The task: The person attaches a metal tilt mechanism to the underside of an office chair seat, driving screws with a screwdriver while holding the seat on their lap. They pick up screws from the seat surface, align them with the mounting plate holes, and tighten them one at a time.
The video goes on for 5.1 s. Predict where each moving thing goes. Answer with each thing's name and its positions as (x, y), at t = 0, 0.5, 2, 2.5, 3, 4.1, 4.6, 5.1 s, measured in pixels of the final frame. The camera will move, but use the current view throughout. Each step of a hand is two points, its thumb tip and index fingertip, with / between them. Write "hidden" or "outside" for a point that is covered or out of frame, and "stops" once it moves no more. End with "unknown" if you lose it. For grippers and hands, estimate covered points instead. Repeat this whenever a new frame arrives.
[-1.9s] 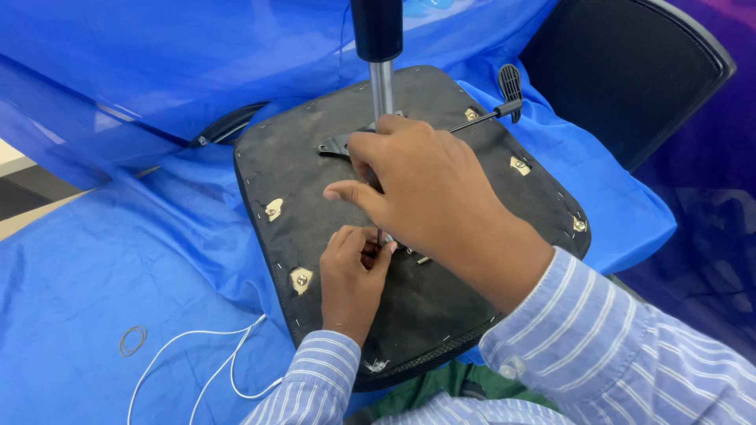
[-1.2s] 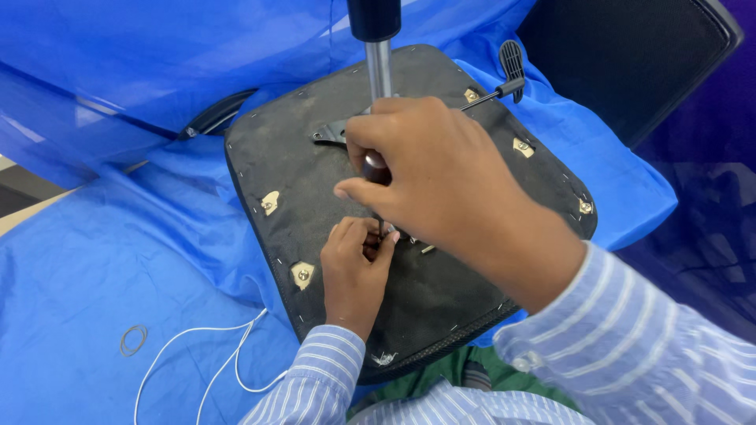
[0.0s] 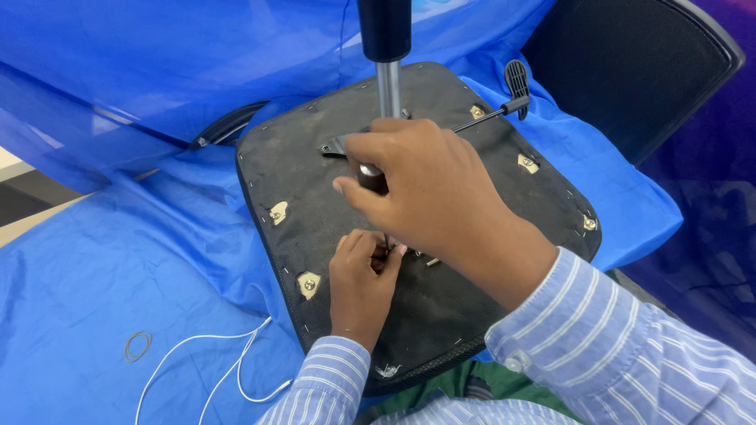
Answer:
dark-handled screwdriver: (374, 187) (376, 196) (368, 194) (374, 182) (382, 181) (385, 187) (389, 182) (378, 185)
right hand: (344, 190)/(368, 179) (337, 216)/(372, 190) (348, 215)/(368, 195) (344, 196)/(378, 168) (357, 184)/(384, 169) (349, 209)/(374, 165) (370, 192)/(380, 161) (357, 203)/(367, 177)

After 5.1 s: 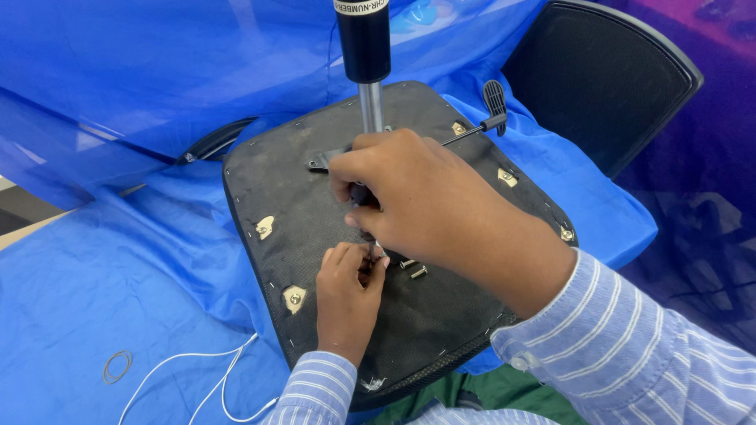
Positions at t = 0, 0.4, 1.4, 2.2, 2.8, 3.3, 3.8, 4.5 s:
right hand: (343, 216)/(353, 190) (333, 213)/(353, 196) (331, 196)/(371, 174) (328, 213)/(367, 186) (338, 236)/(351, 187) (331, 226)/(358, 198) (315, 211)/(352, 185) (337, 226)/(348, 192)

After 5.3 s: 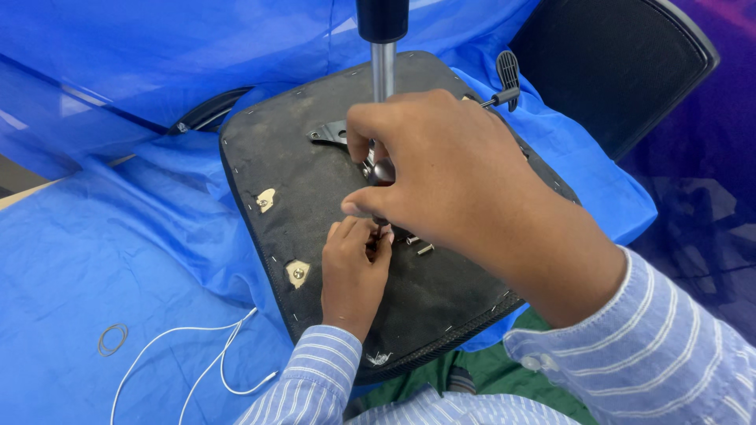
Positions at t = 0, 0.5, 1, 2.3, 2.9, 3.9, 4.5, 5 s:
dark-handled screwdriver: (382, 177) (370, 169) (364, 168) (378, 171) (383, 167) (383, 180) (373, 163) (374, 173)
right hand: (350, 200)/(377, 163) (353, 187)/(371, 159) (334, 177)/(359, 164) (350, 170)/(385, 153) (338, 165)/(380, 141) (354, 199)/(369, 160) (343, 174)/(371, 163) (355, 194)/(375, 179)

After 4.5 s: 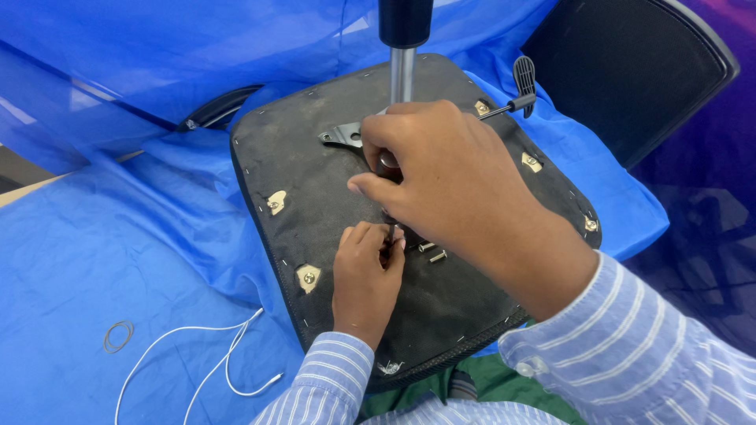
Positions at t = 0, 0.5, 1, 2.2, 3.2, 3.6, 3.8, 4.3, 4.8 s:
dark-handled screwdriver: (387, 170) (388, 180) (396, 191) (371, 193) (366, 184) (376, 180) (380, 178) (392, 173) (397, 180)
right hand: (357, 182)/(385, 170) (368, 202)/(389, 186) (377, 215)/(393, 185) (349, 213)/(370, 170) (351, 208)/(373, 178) (350, 189)/(361, 177) (335, 184)/(358, 155) (350, 190)/(385, 157) (375, 203)/(392, 166)

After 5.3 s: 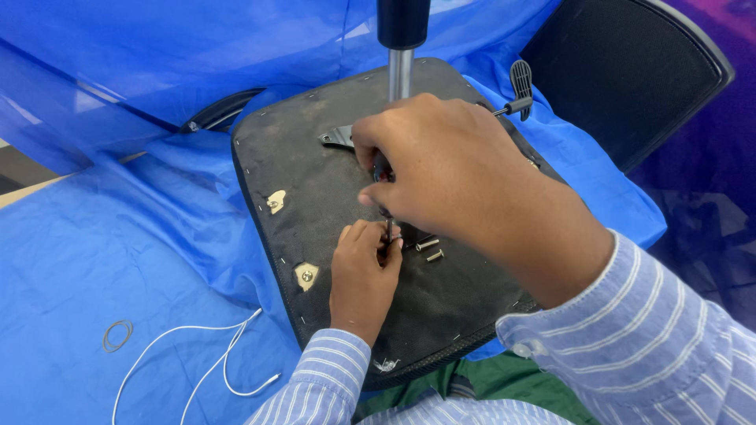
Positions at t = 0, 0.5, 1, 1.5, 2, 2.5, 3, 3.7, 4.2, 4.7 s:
dark-handled screwdriver: (384, 177) (387, 175) (386, 176) (386, 210) (401, 195) (391, 194) (374, 180) (380, 186) (429, 187) (585, 177)
right hand: (376, 196)/(389, 175) (359, 186)/(376, 156) (378, 197)/(399, 169) (375, 192)/(386, 180) (405, 204)/(402, 187) (381, 196)/(387, 173) (356, 197)/(369, 172) (366, 212)/(384, 172) (419, 154)/(452, 138) (587, 155)/(603, 150)

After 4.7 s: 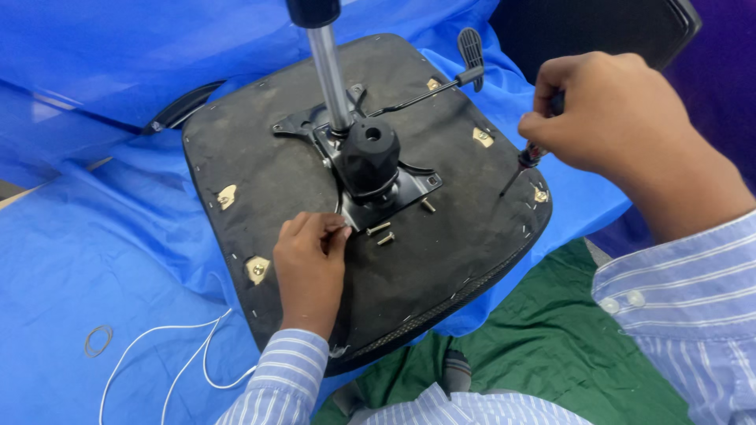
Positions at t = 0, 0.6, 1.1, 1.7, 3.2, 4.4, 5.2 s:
dark-handled screwdriver: (533, 151) (526, 158) (532, 138) (541, 114) (566, 139) (500, 112) (491, 114)
left hand: (347, 230)/(341, 223) (337, 238)/(352, 229) (452, 213)/(441, 204) (451, 210)/(434, 201) (457, 177)/(458, 166) (452, 183)/(443, 182) (445, 184)/(437, 181)
right hand: (531, 129)/(548, 122) (520, 146)/(527, 142) (517, 144)/(527, 142) (527, 122)/(539, 118) (566, 131)/(578, 124) (493, 113)/(502, 97) (519, 113)/(500, 115)

